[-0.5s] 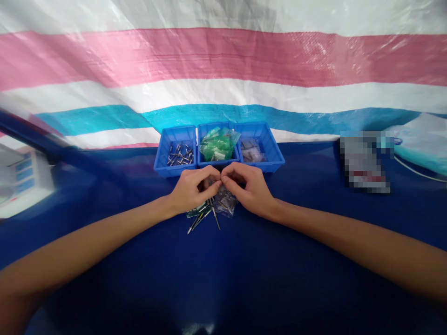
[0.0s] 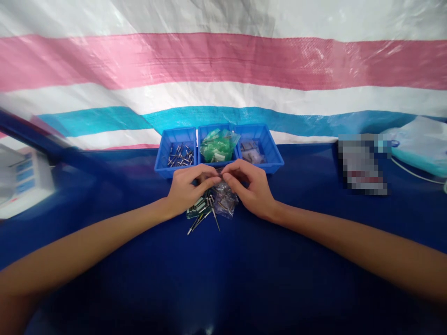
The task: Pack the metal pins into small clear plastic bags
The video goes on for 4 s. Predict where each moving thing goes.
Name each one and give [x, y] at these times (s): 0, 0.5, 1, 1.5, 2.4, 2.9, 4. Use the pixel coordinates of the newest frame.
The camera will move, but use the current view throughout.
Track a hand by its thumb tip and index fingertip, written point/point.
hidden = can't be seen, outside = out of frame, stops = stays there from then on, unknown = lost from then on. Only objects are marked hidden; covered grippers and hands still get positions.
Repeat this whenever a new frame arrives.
left hand: [221, 180]/[217, 177] [221, 178]/[215, 178] [220, 177]/[214, 178] [219, 177]/[215, 178] [217, 175]/[214, 178] [212, 174]/[212, 165] [215, 184]/[221, 185]
right hand: [225, 177]/[222, 178] [223, 176]/[222, 180] [223, 176]/[223, 181] [224, 178]/[221, 180] [222, 179]/[223, 181] [221, 178]/[223, 180] [222, 174]/[226, 189]

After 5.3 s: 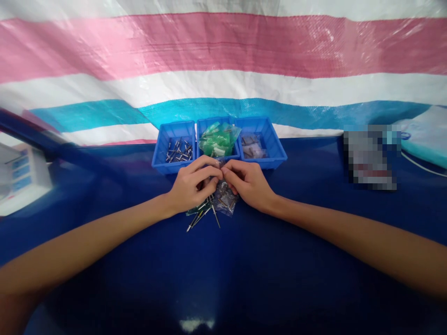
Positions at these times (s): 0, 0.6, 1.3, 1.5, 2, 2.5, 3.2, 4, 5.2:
small clear plastic bag: [222, 165] [218, 165] [220, 167] [215, 169] [217, 172] [216, 174] [218, 173] [217, 172] [218, 168]
left hand: [217, 178]/[222, 179] [215, 175]/[207, 156] [216, 175]/[216, 170] [210, 170]/[212, 171] [211, 172]/[216, 171] [212, 172]/[215, 172] [213, 173]/[216, 172] [207, 171]/[213, 160] [214, 175]/[214, 171]
right hand: [222, 170]/[226, 185] [221, 174]/[222, 174] [223, 171]/[227, 179] [221, 177]/[220, 162] [223, 174]/[221, 174] [221, 177]/[219, 175] [224, 174]/[222, 173] stops

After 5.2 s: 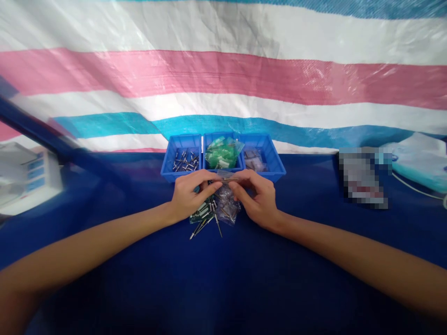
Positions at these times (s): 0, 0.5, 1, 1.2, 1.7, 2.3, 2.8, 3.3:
small clear plastic bag: [225, 179] [221, 188] [240, 150] [250, 160] stops
thin metal pin: [225, 181] [221, 186] [242, 152] hidden hidden hidden hidden hidden
thin metal pin: [218, 226] [218, 226] [218, 226] [218, 226] [218, 226] [223, 206] [229, 188] [221, 184]
left hand: [221, 185]/[220, 181] [213, 185]/[215, 186] [211, 182]/[212, 182] [211, 182]/[213, 182] [209, 180]/[211, 181] [209, 182]/[212, 182] [206, 180]/[213, 175] [221, 187]/[221, 187]
right hand: [232, 184]/[230, 185] [226, 193]/[224, 193] [245, 154]/[245, 162] [264, 146]/[262, 149] [222, 222]/[229, 221] [225, 219]/[225, 220] [229, 192]/[229, 194] [227, 184]/[227, 190]

